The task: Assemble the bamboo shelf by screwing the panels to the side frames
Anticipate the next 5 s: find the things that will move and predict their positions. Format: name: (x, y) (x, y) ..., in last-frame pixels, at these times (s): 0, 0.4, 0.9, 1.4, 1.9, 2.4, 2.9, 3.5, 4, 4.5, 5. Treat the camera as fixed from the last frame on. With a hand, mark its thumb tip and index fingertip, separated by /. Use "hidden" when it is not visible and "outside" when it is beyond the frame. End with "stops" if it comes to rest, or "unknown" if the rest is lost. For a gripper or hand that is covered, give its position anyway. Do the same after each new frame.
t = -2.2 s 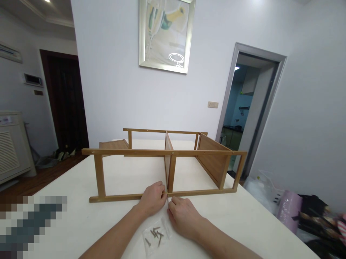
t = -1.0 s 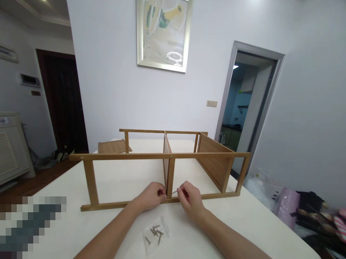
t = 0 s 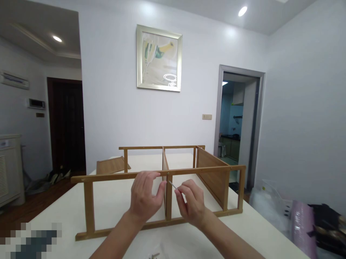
silver hex key: (174, 186) (171, 174) (172, 177) (170, 177) (170, 177) (170, 178) (170, 178) (170, 178) (168, 176) (170, 177) (170, 180)
left hand: (163, 181)/(162, 177) (168, 173)/(167, 167) (168, 173)/(163, 176) (166, 173)/(163, 177) (166, 173)/(163, 177) (167, 173)/(164, 177) (167, 173)/(163, 177) (166, 173)/(163, 177) (165, 174)/(163, 177) (164, 175)/(164, 177) (172, 185)/(169, 192)
right hand: (179, 191)/(176, 193) (174, 175)/(172, 177) (176, 181)/(173, 182) (173, 183)/(169, 183) (175, 183)/(170, 184) (175, 186)/(172, 189) (174, 185)/(171, 189) (174, 183)/(171, 188) (172, 180)/(177, 189) (172, 182)/(174, 185) (173, 188)/(172, 184)

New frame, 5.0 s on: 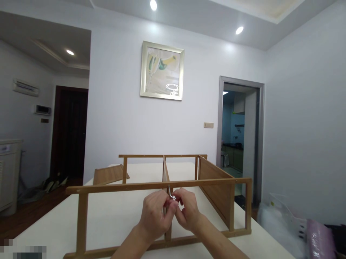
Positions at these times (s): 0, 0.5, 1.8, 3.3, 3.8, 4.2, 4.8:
left hand: (172, 201)/(169, 208) (176, 198)/(170, 209) (166, 199)/(168, 193) (175, 187)/(169, 195) (178, 191)/(167, 194) (177, 195)/(170, 196) (176, 195)/(171, 198)
right hand: (174, 203)/(172, 199) (178, 216)/(178, 214) (169, 218)/(168, 223) stops

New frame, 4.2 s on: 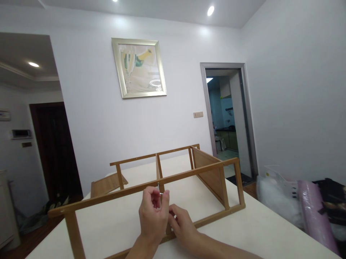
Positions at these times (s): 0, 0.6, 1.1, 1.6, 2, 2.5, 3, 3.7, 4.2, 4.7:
partly assembled bamboo shelf: (162, 189) (161, 188) (162, 187) (162, 188) (163, 188) (161, 190) (160, 190) (163, 187) (162, 187) (167, 183)
silver hex key: (159, 191) (159, 190) (160, 192) (160, 192) (159, 188) (162, 186) (162, 188) (146, 210) (133, 227) (130, 219)
left hand: (166, 191)/(159, 193) (165, 191)/(160, 195) (163, 192)/(154, 197) (159, 197)/(154, 194) (159, 199)/(161, 189) (155, 195)/(162, 187) (155, 194)/(163, 188) (158, 198)/(163, 192) (130, 212)/(138, 215) (126, 208)/(127, 216)
right hand: (166, 212)/(164, 215) (166, 213)/(166, 217) (167, 213)/(166, 218) (167, 212)/(168, 217) (167, 211)/(167, 217) (165, 212)/(165, 214) (165, 211)/(165, 214) (167, 216)/(168, 216) (167, 215)/(171, 215) (173, 204)/(176, 207)

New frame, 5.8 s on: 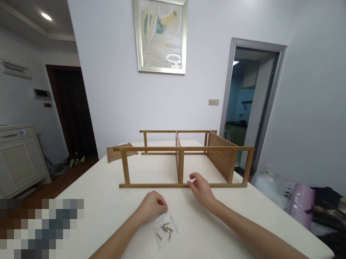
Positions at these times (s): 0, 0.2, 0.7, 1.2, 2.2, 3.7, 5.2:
partly assembled bamboo shelf: (180, 157) (180, 157) (180, 158) (186, 158) (184, 154) (183, 154) (172, 150)
left hand: (166, 208)/(167, 210) (168, 207)/(168, 203) (154, 190)/(156, 185) (157, 188)/(157, 182) (171, 209)/(175, 213) (186, 196)/(186, 195) (169, 183)/(170, 178)
right hand: (190, 180)/(190, 178) (202, 182)/(201, 181) (222, 186)/(220, 189) (227, 196)/(224, 199) (178, 194)/(175, 194) (231, 166)/(229, 163) (187, 184)/(189, 182)

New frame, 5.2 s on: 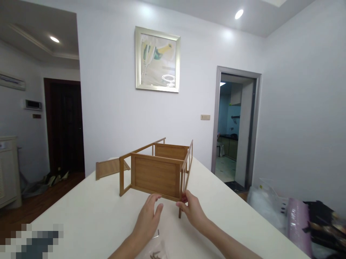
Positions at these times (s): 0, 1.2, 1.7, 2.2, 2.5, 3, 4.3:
partly assembled bamboo shelf: (164, 165) (165, 164) (168, 167) (171, 172) (172, 174) (170, 176) (167, 178)
left hand: (160, 201)/(162, 195) (157, 197)/(158, 199) (142, 205)/(144, 207) (109, 203)/(108, 197) (121, 210)/(120, 199) (151, 211)/(152, 214) (144, 212)/(144, 218)
right hand: (179, 202)/(181, 199) (167, 187)/(167, 192) (184, 182)/(183, 182) (185, 190)/(182, 190) (182, 196)/(180, 197) (177, 203)/(174, 201) (172, 207)/(170, 207)

